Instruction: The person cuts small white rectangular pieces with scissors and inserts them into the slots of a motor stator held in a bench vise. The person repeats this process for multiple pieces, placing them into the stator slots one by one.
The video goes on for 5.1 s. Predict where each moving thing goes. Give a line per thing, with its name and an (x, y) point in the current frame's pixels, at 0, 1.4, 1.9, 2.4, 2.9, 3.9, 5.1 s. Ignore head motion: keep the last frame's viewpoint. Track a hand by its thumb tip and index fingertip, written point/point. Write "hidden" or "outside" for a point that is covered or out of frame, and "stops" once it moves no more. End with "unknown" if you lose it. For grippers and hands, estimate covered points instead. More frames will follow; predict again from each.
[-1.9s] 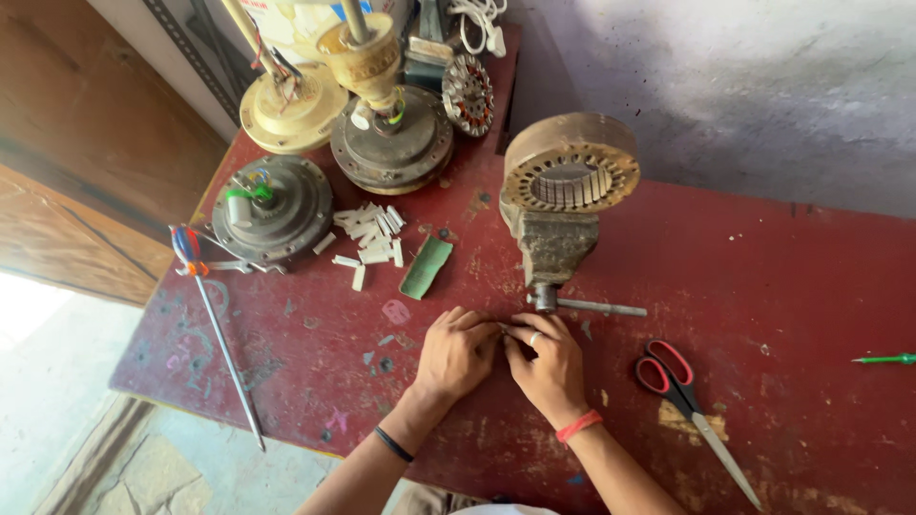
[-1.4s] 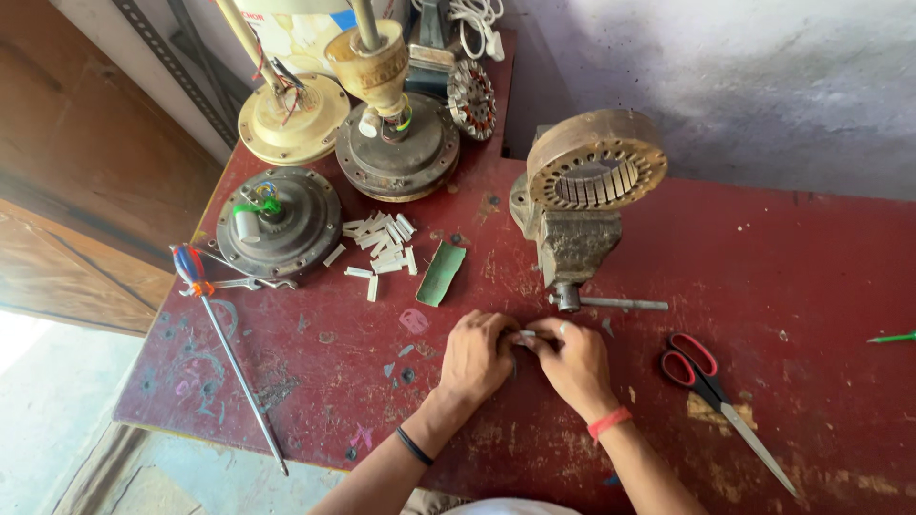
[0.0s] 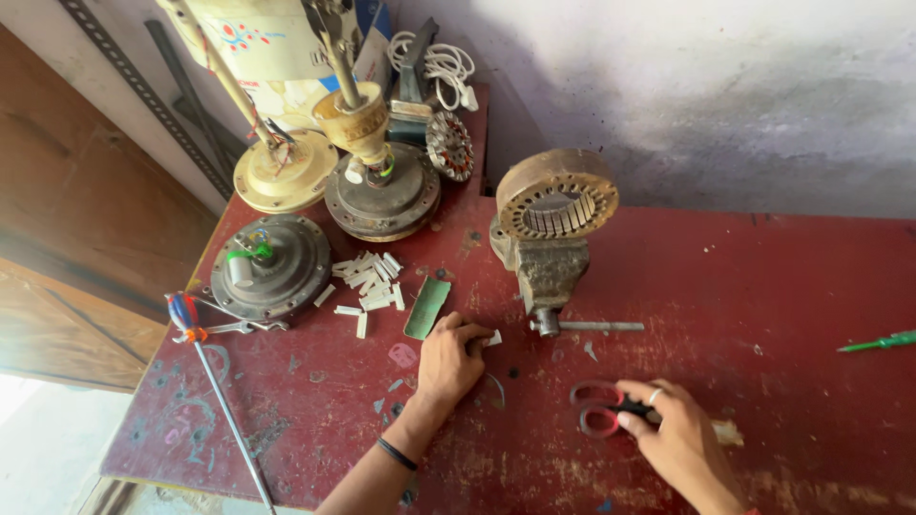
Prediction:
red and black handled scissors: (655, 415) (576, 399) (569, 375) stops
left hand: (479, 343)/(489, 333) (476, 344)/(487, 331) (486, 352)/(470, 335) (495, 344)/(471, 330) (493, 340)/(481, 320) (495, 342)/(476, 322) (495, 338)/(484, 320)
right hand: (625, 420)/(623, 390) (541, 383)/(528, 364) (541, 368)/(520, 339) (541, 374)/(516, 345) (547, 380)/(518, 347) (522, 364)/(517, 350) (512, 363)/(512, 362)

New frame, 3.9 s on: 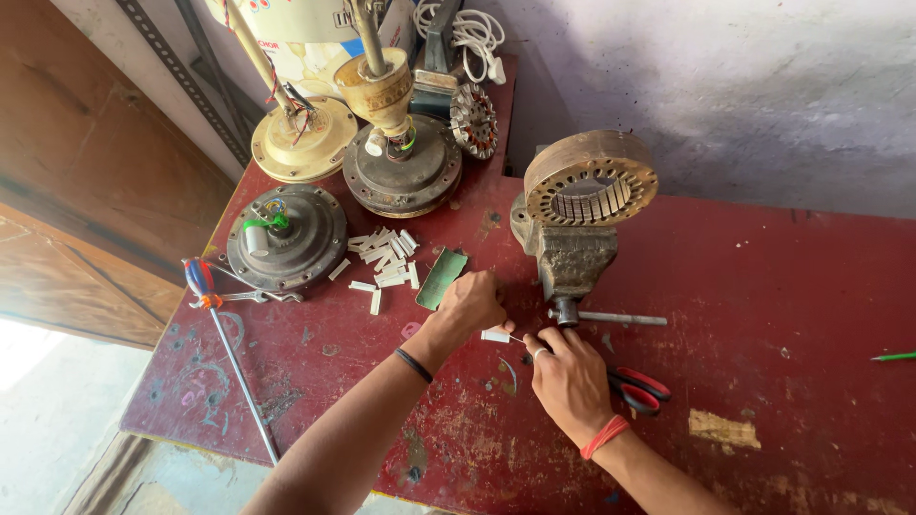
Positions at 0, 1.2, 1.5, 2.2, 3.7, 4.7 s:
red and black handled scissors: (588, 369) (586, 368) (586, 374) (587, 390) (577, 382) (579, 387)
left hand: (510, 329)/(492, 307) (511, 325)/(500, 306) (510, 323)/(498, 310) (497, 337)/(484, 302) (520, 344)/(481, 295) (516, 348)/(483, 299)
right hand: (538, 354)/(534, 338) (527, 351)/(527, 351) (538, 366)/(525, 341) (536, 345)/(536, 344) (523, 338)/(530, 346) (526, 340)/(532, 343)

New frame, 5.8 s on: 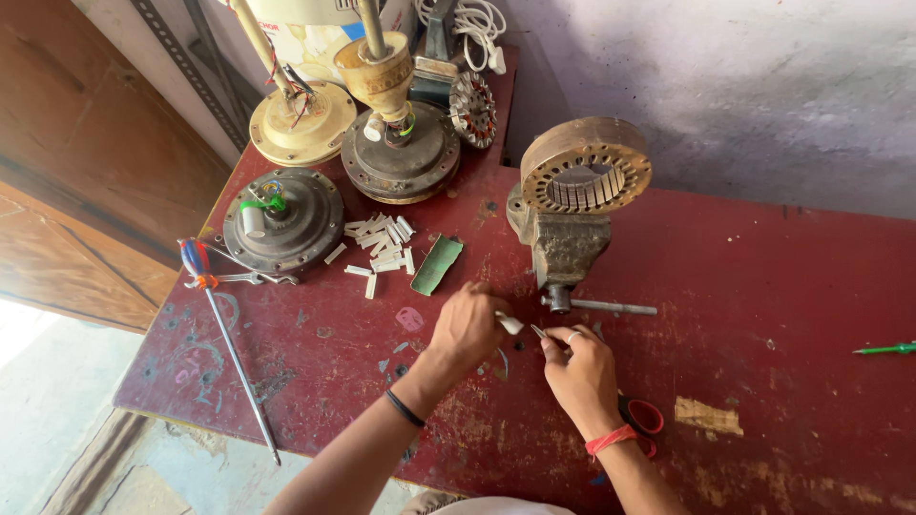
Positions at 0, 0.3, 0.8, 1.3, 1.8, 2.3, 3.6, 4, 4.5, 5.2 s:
red and black handled scissors: (597, 386) (597, 376) (598, 371) (574, 354) (567, 351) (569, 348) (569, 348) (570, 346) (574, 353) (570, 355)
small white rectangular insulation piece: (510, 323) (505, 312) (484, 305) (492, 314) stops
left hand: (496, 321)/(510, 310) (513, 320)/(509, 298) (490, 314)/(495, 294) (470, 313)/(492, 302) (475, 306)/(493, 298) (504, 306)/(480, 284) (505, 306)/(487, 278) (503, 307)/(490, 272) (505, 307)/(488, 280) (504, 309)/(488, 283)
right hand: (548, 342)/(547, 334) (543, 329)/(543, 326) (541, 326)/(541, 320) (521, 336)/(516, 319) (517, 340)/(513, 312) (517, 342)/(515, 315) (524, 336)/(510, 312) (518, 341)/(509, 317) (526, 345)/(511, 325) (515, 349)/(507, 325)

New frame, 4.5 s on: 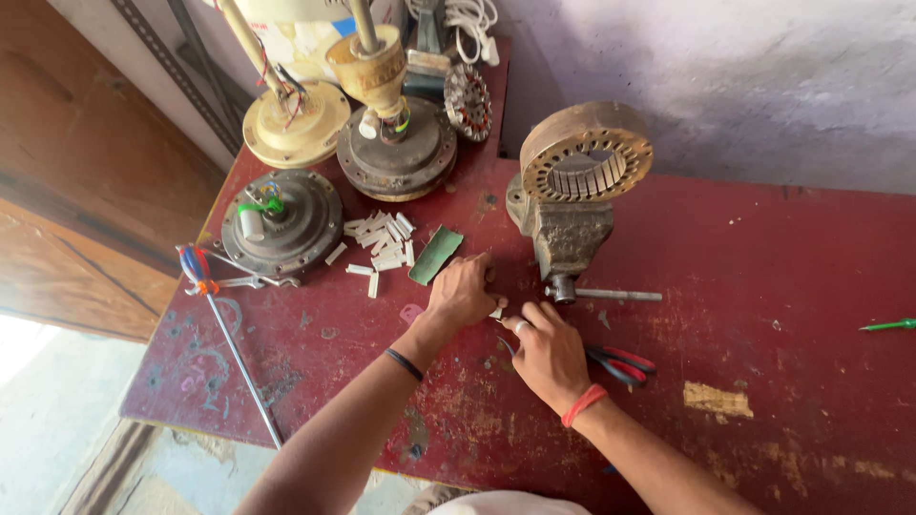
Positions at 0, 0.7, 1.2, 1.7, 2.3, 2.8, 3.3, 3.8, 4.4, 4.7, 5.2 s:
red and black handled scissors: (575, 348) (571, 349) (599, 379) (599, 375) (576, 352) (578, 350) (577, 357) (577, 363) (582, 359) (602, 387) (568, 338)
left hand: (505, 305)/(487, 278) (504, 306)/(487, 281) (498, 290)/(493, 288) (489, 328)/(493, 304) (501, 359)/(504, 322) (497, 356)/(507, 319) (495, 361)/(501, 321) (494, 359)/(503, 321) (494, 353)/(499, 332) (504, 336)/(474, 315) (485, 336)/(497, 305)
right hand: (528, 342)/(511, 322) (516, 346)/(508, 322) (550, 352)/(538, 340) (546, 334)/(543, 328) (518, 315)/(520, 313) (520, 316)/(516, 313) (516, 327)/(518, 317) (521, 335)/(515, 324) (525, 324)/(527, 326) (541, 344)/(538, 336) (524, 342)/(512, 321)

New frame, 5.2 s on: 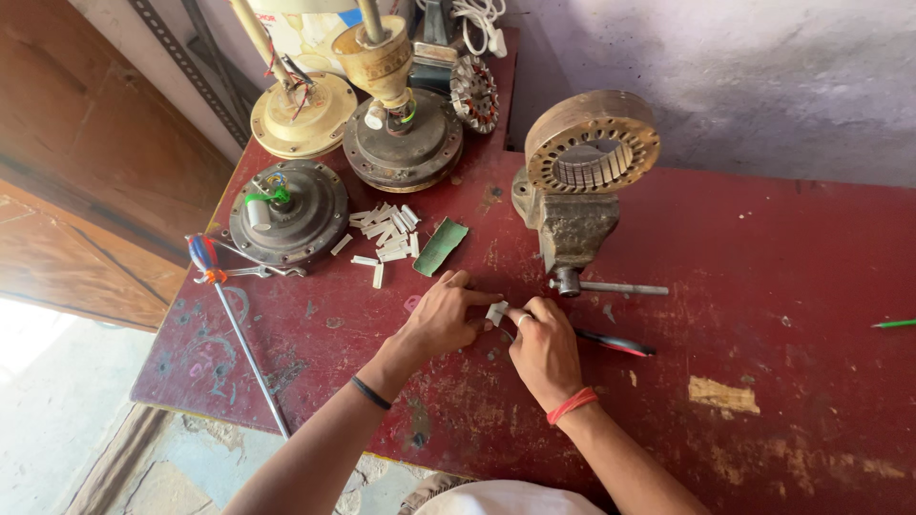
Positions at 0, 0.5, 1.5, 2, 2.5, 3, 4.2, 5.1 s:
red and black handled scissors: (572, 330) (567, 329) (567, 342) (592, 350) (578, 336) (573, 334) (577, 336) (665, 377)
left hand: (488, 328)/(500, 296) (484, 323)/(495, 300) (485, 325)/(497, 299) (492, 319)/(480, 290) (488, 314)/(487, 296) (506, 300)/(480, 287) (508, 305)/(493, 282) (511, 288)/(495, 286)
right hand: (528, 334)/(516, 312) (515, 334)/(510, 310) (519, 339)/(510, 329) (547, 332)/(535, 315) (533, 327)/(518, 307) (531, 334)/(518, 311) (534, 333)/(519, 312) (613, 351)/(598, 331)

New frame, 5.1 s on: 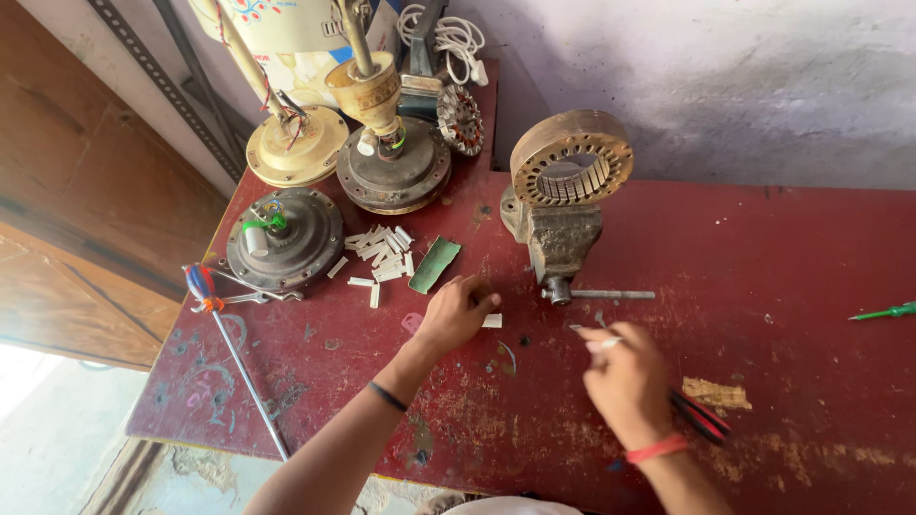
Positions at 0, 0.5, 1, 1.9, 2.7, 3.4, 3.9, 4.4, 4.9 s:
red and black handled scissors: (651, 382) (716, 391) stops
small white rectangular insulation piece: (492, 320) (489, 323) (484, 317) (511, 348) (563, 252) (572, 235) (561, 221) (562, 212) (568, 211)
left hand: (502, 300)/(486, 299) (482, 324)/(487, 314) (485, 325)/(484, 305) (493, 350)/(490, 323) (552, 249)/(558, 227) (570, 220)/(567, 193) (529, 214)/(481, 172) (553, 210)/(518, 182) (561, 209)/(518, 179)
right hand: (602, 359)/(587, 340) (640, 332)/(641, 324) (542, 347)/(539, 339) (517, 357)/(522, 345) (568, 265)/(564, 254) (577, 247)/(576, 233) (568, 228)/(571, 219) (565, 217)/(573, 212) (569, 216)/(574, 213)

